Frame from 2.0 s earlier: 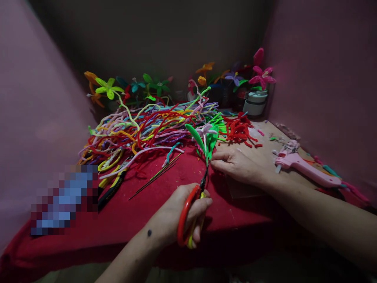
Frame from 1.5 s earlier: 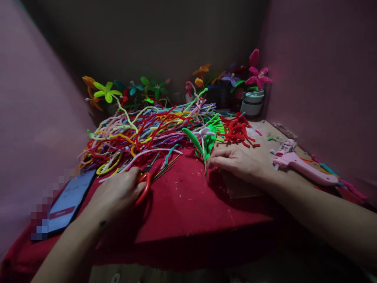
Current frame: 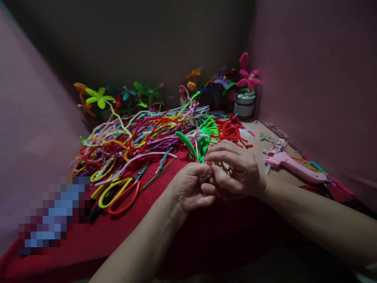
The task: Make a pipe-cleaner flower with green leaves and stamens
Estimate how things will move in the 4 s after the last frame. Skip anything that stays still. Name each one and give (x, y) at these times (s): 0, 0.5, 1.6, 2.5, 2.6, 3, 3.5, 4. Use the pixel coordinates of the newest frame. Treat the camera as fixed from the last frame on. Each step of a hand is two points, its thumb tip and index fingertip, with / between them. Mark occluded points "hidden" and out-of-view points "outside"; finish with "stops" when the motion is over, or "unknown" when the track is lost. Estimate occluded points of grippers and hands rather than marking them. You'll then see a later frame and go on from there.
pale lilac pipe-cleaner flower with green leaf: (196, 145) (195, 145) (200, 135) (204, 133) (204, 133) (200, 134) (201, 134) (206, 131)
left hand: (216, 178)/(216, 179) (201, 167)/(194, 178) (206, 169)/(202, 176) (205, 170)/(205, 175) (206, 172)/(202, 176) (212, 177)/(208, 178) (190, 152)/(196, 140) (191, 154)/(193, 152)
right hand: (215, 170)/(205, 165) (211, 160)/(219, 158) (201, 158)/(207, 161) (202, 156)/(209, 158) (202, 157)/(209, 159) (200, 161)/(207, 163) (202, 165)/(205, 167) (201, 161)/(206, 164)

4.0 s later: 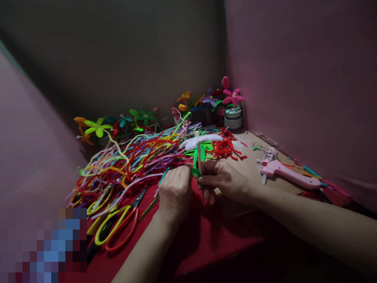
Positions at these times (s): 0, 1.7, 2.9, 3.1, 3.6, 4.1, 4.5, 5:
pale lilac pipe-cleaner flower with green leaf: (199, 151) (197, 157) (196, 182) (195, 178) (203, 157) (205, 149) (203, 144) (205, 122)
left hand: (188, 174)/(190, 171) (210, 178)/(222, 182) (202, 172)/(214, 174) (201, 166)/(213, 162) (172, 147)/(170, 146) (184, 168)/(185, 167) (204, 175)/(205, 176) (217, 141)/(211, 148)

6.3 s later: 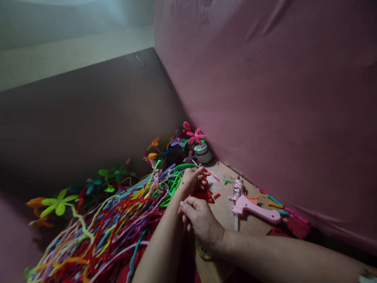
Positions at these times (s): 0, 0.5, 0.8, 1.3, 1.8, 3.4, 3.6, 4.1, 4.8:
bundle of cream stamens: hidden hidden hidden hidden hidden outside outside (160, 239) (164, 233)
left hand: (206, 167)/(206, 175) (178, 200)/(178, 204) (148, 227)/(151, 227) (137, 272)/(137, 277) (121, 256)/(125, 257) outside outside (146, 252)/(144, 268) (153, 259)/(152, 253)
right hand: (181, 203)/(180, 214) (174, 226)/(177, 239) outside (170, 282)/outside outside outside outside (145, 250)/(147, 249) (148, 246)/(152, 248)

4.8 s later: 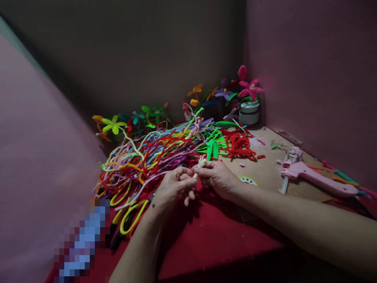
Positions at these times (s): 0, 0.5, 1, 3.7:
bundle of cream stamens: (199, 169) (198, 168) (198, 169) (189, 202)
tangle of multicolored pipe cleaners: (151, 157) (151, 157) (151, 157) (170, 151)
left hand: (198, 180)/(194, 177) (195, 178)/(193, 176) (193, 177)/(192, 177) (104, 178)/(110, 178)
right hand: (195, 169)/(196, 173) (195, 171)/(194, 171) (195, 170)/(194, 172) (122, 184)/(122, 181)

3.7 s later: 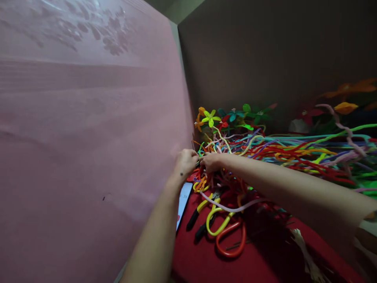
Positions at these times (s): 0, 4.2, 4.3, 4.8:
tangle of multicolored pipe cleaners: (271, 161) (250, 167) stops
left hand: (200, 160)/(201, 162) (203, 145)/(202, 147) (201, 148)/(201, 149) (197, 154)/(199, 152)
right hand: (205, 172)/(205, 168) (217, 145)/(222, 139) stops

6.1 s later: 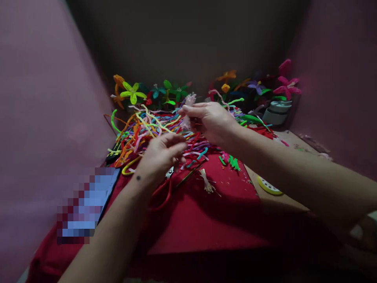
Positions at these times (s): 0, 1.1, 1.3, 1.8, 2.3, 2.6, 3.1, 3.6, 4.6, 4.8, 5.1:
bundle of cream stamens: (207, 182) (108, 147) hidden hidden hidden hidden hidden hidden hidden hidden hidden
bundle of pink stamens: (188, 111) (217, 167) (217, 167) (217, 170) (216, 171) (225, 166) (230, 164) (230, 166) (231, 166) (232, 166) (235, 162)
a few thin pink stamen strands: hidden hidden hidden hidden hidden hidden hidden (210, 152) (211, 160) (214, 153) (222, 177)
left hand: (187, 146)/(190, 146) (117, 142)/(117, 145) (127, 144)/(125, 146) (106, 161)/(105, 161) (108, 141)/(108, 143) (223, 152)/(219, 152) (226, 147)/(220, 148) (213, 142)/(209, 143) (222, 151)/(217, 154) (214, 143)/(209, 146) (223, 164)/(218, 169)
right hand: (179, 108)/(180, 114) (212, 166)/(218, 174) (213, 166)/(219, 175) (210, 168)/(212, 176) (211, 170)/(211, 179) (218, 165)/(218, 173) (227, 160)/(227, 169) (225, 163)/(227, 168) (224, 164)/(227, 172) (224, 165)/(228, 170) (228, 159)/(232, 163)

